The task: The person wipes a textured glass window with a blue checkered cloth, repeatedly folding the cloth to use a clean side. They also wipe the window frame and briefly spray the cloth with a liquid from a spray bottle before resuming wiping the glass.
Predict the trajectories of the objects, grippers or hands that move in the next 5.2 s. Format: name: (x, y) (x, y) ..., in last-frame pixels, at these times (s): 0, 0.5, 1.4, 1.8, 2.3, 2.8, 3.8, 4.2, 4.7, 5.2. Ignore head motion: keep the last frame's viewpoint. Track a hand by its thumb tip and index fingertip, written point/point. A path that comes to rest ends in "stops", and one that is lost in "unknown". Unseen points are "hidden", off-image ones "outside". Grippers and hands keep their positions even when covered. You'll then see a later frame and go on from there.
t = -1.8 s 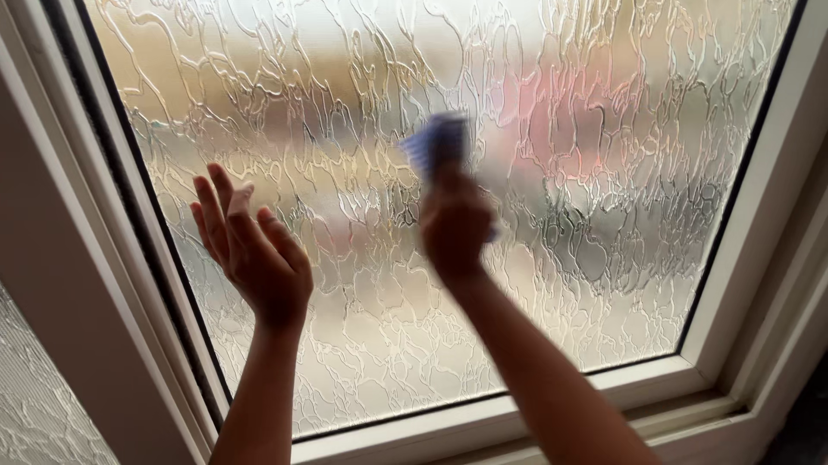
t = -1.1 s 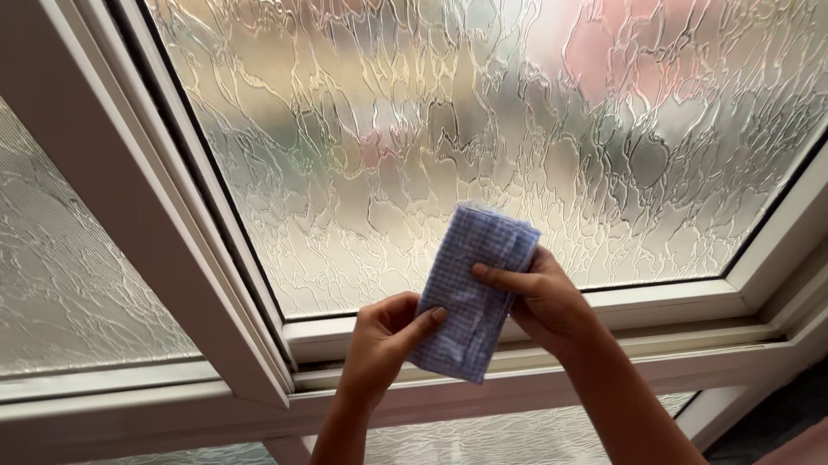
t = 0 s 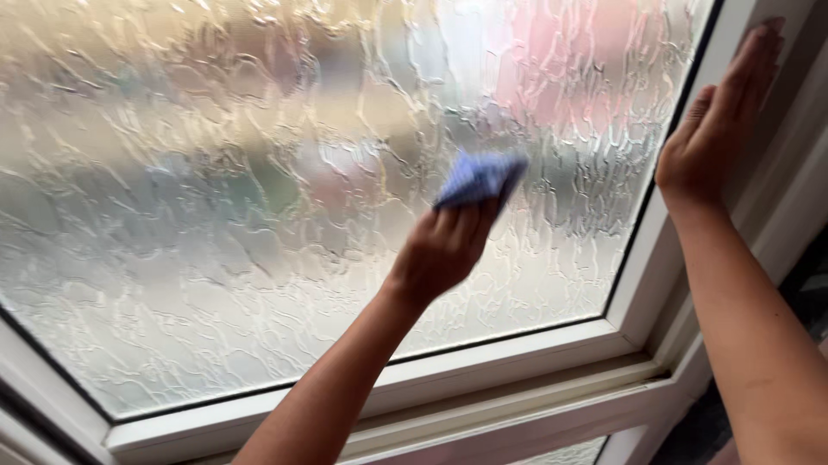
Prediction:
blue checkered cloth: (481, 181) (347, 151) outside (317, 124) (433, 30) outside outside outside outside outside
left hand: (465, 210)/(481, 180) (622, 64)/(628, 47) (89, 94)/(33, 25) (311, 173)/(322, 135) (446, 98)/(446, 27) (19, 172)/outside (19, 129)/outside (543, 9)/outside (238, 55)/outside outside
right hand: (707, 88)/(747, 40) (714, 79)/(753, 20) (659, 117)/(649, 56) (675, 120)/(658, 60) (682, 129)/(661, 67) (648, 120)/(651, 63) (521, 126)/(569, 62) (500, 129)/(556, 68) (548, 126)/(585, 69) (553, 138)/(630, 95)

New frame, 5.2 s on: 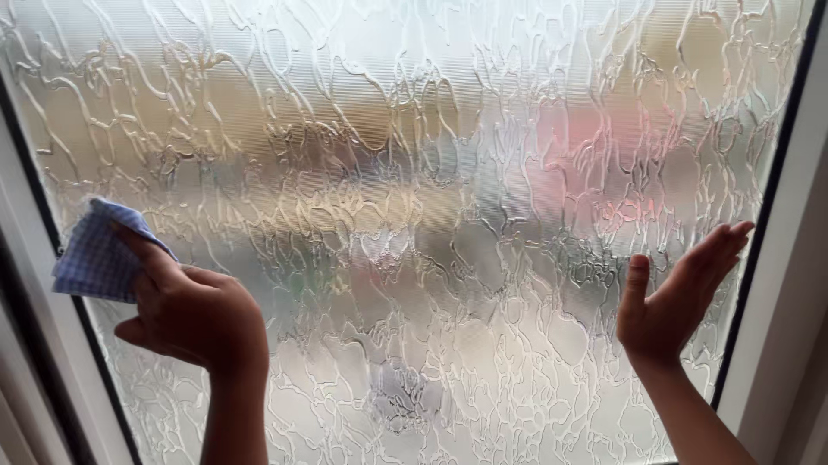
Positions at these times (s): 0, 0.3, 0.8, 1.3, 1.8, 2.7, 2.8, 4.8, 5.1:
blue checkered cloth: (106, 252) (401, 163) (706, 188) (298, 240) (236, 270) (494, 150) (426, 153) (158, 257) (410, 158)
left hand: (179, 275)/(128, 236) (450, 202)/(424, 153) (703, 233)/(737, 191) (329, 270)/(319, 236) (294, 279)/(255, 261) (472, 193)/(504, 158) (401, 198)/(432, 162) (223, 274)/(175, 237) (438, 192)/(425, 140)
right hand: (643, 258)/(725, 225) (664, 259)/(716, 219) (673, 260)/(721, 220) (684, 270)/(722, 230) (664, 281)/(712, 233) (668, 275)/(711, 230) (669, 277)/(711, 232) (685, 285)/(726, 238) (668, 279)/(706, 234)

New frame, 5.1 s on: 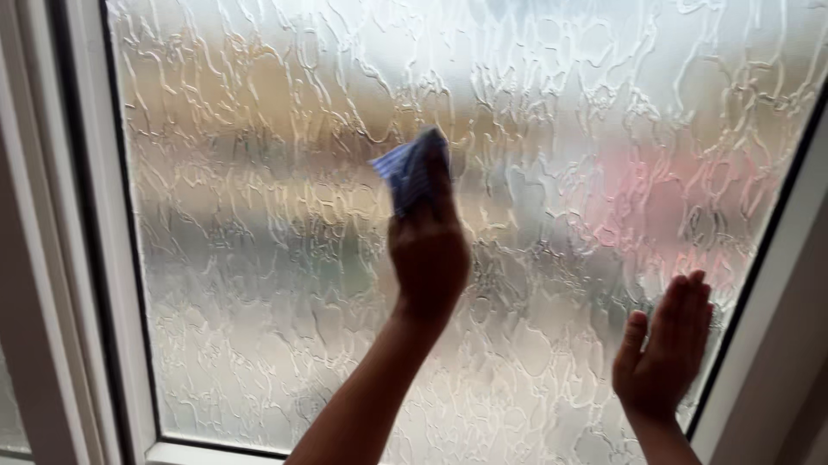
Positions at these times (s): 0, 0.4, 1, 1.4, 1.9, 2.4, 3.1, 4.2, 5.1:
blue checkered cloth: (413, 171) (693, 204) (167, 221) (466, 233) (625, 267) (159, 246) (625, 234) (553, 129) (243, 145)
left hand: (435, 204)/(427, 157) (673, 251)/(690, 228) (204, 257)/(186, 214) (474, 280)/(481, 224) (597, 296)/(612, 283) (192, 283)/(179, 245) (619, 275)/(631, 240) (557, 163)/(573, 113) (237, 194)/(242, 163)
right hand: (639, 314)/(679, 277) (606, 319)/(652, 281) (653, 325)/(687, 287) (666, 335)/(676, 286) (667, 356)/(658, 317) (630, 363)/(660, 325) (618, 361)/(648, 325) (611, 359)/(640, 324) (623, 375)/(651, 338)

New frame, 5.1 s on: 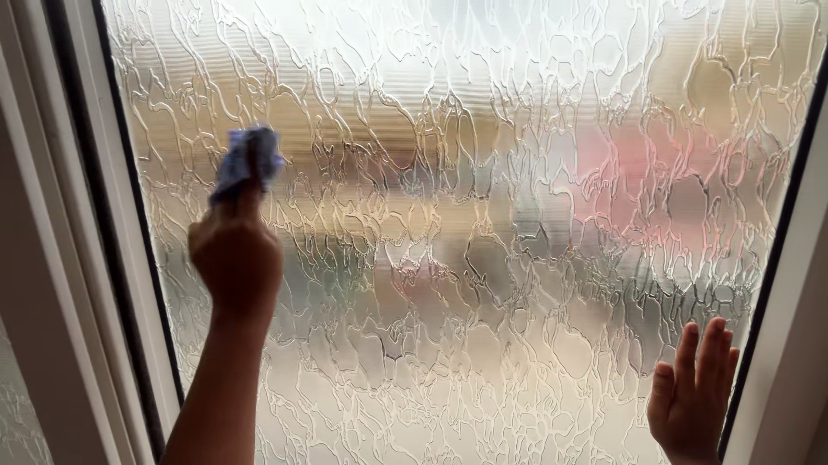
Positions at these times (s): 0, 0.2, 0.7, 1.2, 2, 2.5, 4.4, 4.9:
blue checkered cloth: (248, 161) (167, 202) (632, 162) (518, 342) (422, 430) outside hidden (321, 248)
left hand: (247, 212)/(249, 181) (215, 235)/(187, 197) (632, 203)/(654, 152) (526, 323)/(538, 314) (386, 413)/(380, 396) (413, 410)/(421, 413) (225, 298)/(188, 271) (222, 280)/(188, 244)
right hand: (665, 366)/(692, 325) (664, 365)/(693, 325) (656, 357)/(684, 318) (629, 360)/(657, 327) (446, 417)/(433, 407) (395, 453)/(398, 440) unknown

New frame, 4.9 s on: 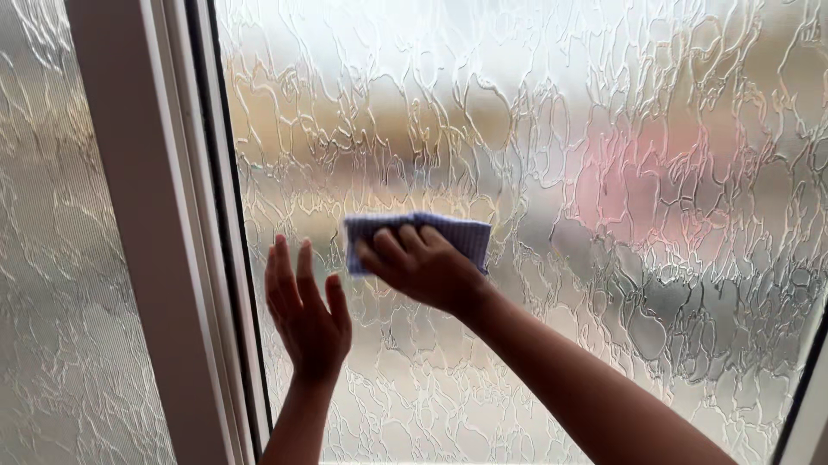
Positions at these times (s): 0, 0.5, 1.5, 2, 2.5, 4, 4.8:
blue checkered cloth: (418, 243) (818, 145) (490, 151) outside (456, 192) (395, 265) (670, 359)
left hand: (333, 274)/(303, 240) (364, 213)/(342, 173) (349, 220)/(302, 189) (330, 216)/(298, 187) (332, 231)/(297, 194) (324, 233)/(307, 201) (299, 231)/(275, 197)
right hand: (391, 243)/(378, 229) (817, 168)/outside (477, 160)/(469, 140) (824, 187)/outside (452, 201)/(446, 171) (370, 267)/(365, 246) (665, 334)/(677, 324)

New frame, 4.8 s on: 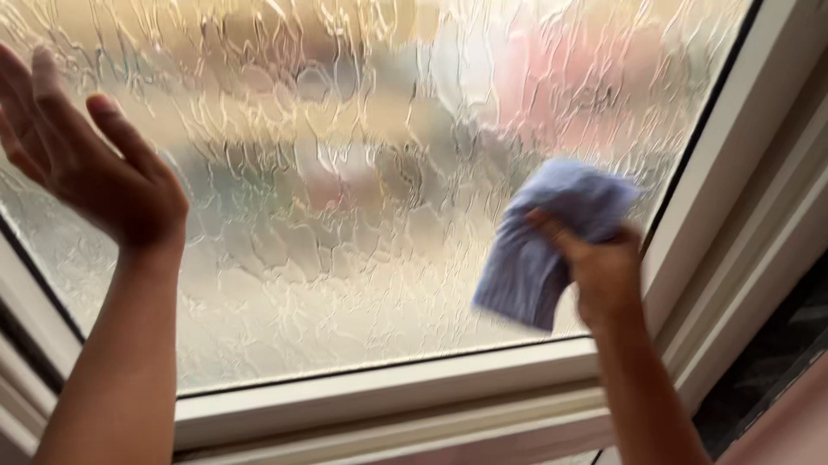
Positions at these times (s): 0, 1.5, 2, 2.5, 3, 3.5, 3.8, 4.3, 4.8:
blue checkered cloth: (550, 242) (584, 83) (384, 38) (296, 168) (677, 162) (307, 142) (335, 210) (640, 89) (236, 224)
left hand: (88, 99)/(38, 46) (75, 109)/(43, 52) (8, 147)/outside outside (61, 94)/(15, 44) (125, 116)/(85, 48) (120, 125)/(88, 59) (126, 134)/(96, 73) (110, 157)/(102, 103)
right hand: (547, 217)/(559, 206) (599, 102)/(597, 60) (395, 75)/(396, 29) (278, 179)/(262, 163) (668, 192)/(679, 165) (312, 167)/(289, 128) (319, 221)/(306, 204) (621, 127)/(629, 104) (221, 209)/(211, 180)

